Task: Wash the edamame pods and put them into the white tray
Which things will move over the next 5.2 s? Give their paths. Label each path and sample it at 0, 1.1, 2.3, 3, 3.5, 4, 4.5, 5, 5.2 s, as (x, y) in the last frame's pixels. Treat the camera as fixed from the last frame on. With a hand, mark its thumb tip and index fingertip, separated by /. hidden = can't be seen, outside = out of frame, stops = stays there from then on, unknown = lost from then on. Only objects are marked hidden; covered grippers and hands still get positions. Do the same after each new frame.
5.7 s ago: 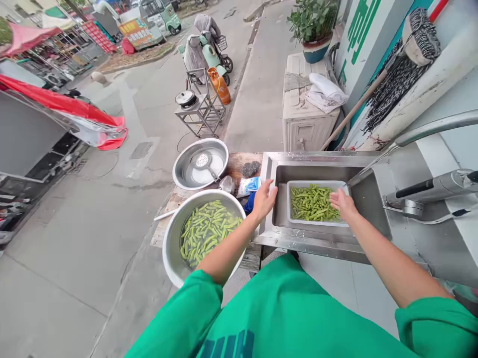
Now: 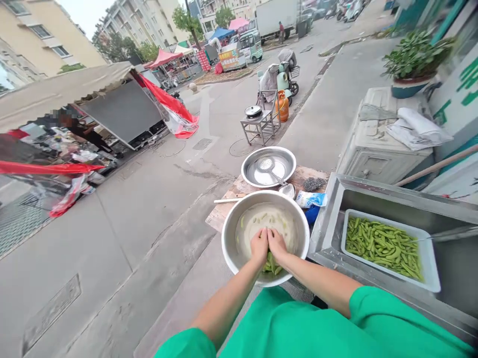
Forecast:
handful of edamame pods: hidden (270, 251) (259, 267) (248, 251) (227, 245) (241, 242) (328, 230) hidden hidden
left hand: (266, 229)/(269, 230) (274, 204)/(278, 203) (268, 249)/(271, 251) (254, 228)/(257, 234) (236, 227)/(239, 231) (247, 225)/(250, 230) (323, 211)/(328, 218) (405, 229)/(394, 228) (375, 220)/(370, 218)

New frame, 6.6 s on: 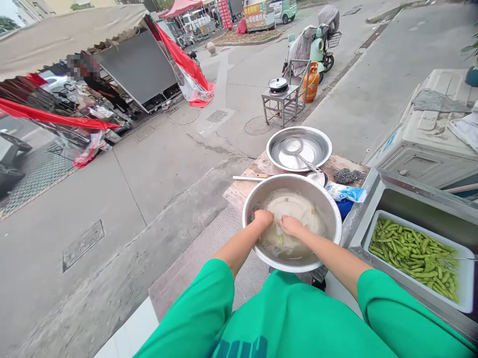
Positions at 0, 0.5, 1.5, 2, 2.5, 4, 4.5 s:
large metal basin: (292, 222) (292, 222) (292, 222) (292, 222) (292, 222) (282, 220) (284, 222)
small handful of edamame pods: hidden (276, 249) (271, 227) (269, 218) (271, 223) hidden hidden
left hand: (275, 218)/(274, 218) (284, 246)/(285, 244) (274, 220)/(271, 215) (271, 208)/(273, 210) (274, 207)/(274, 214) (276, 256)/(270, 257) (275, 259)/(271, 252)

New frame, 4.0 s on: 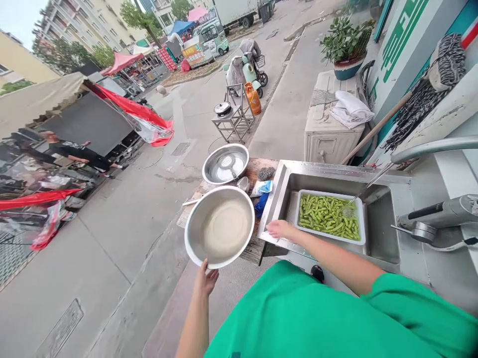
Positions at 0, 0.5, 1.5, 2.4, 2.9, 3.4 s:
large metal basin: (220, 227) (220, 228) (296, 214) (345, 212) (347, 209) (340, 205)
left hand: (211, 258)/(209, 261) (216, 261)/(212, 257) (267, 249)/(265, 242) (316, 246)/(311, 233) (321, 246)/(320, 235) (318, 247)/(322, 237)
right hand: (266, 227)/(268, 228) (243, 233)/(246, 228) (326, 244)/(326, 242) (384, 236)/(388, 231) (385, 223)/(387, 218) (370, 207)/(372, 209)

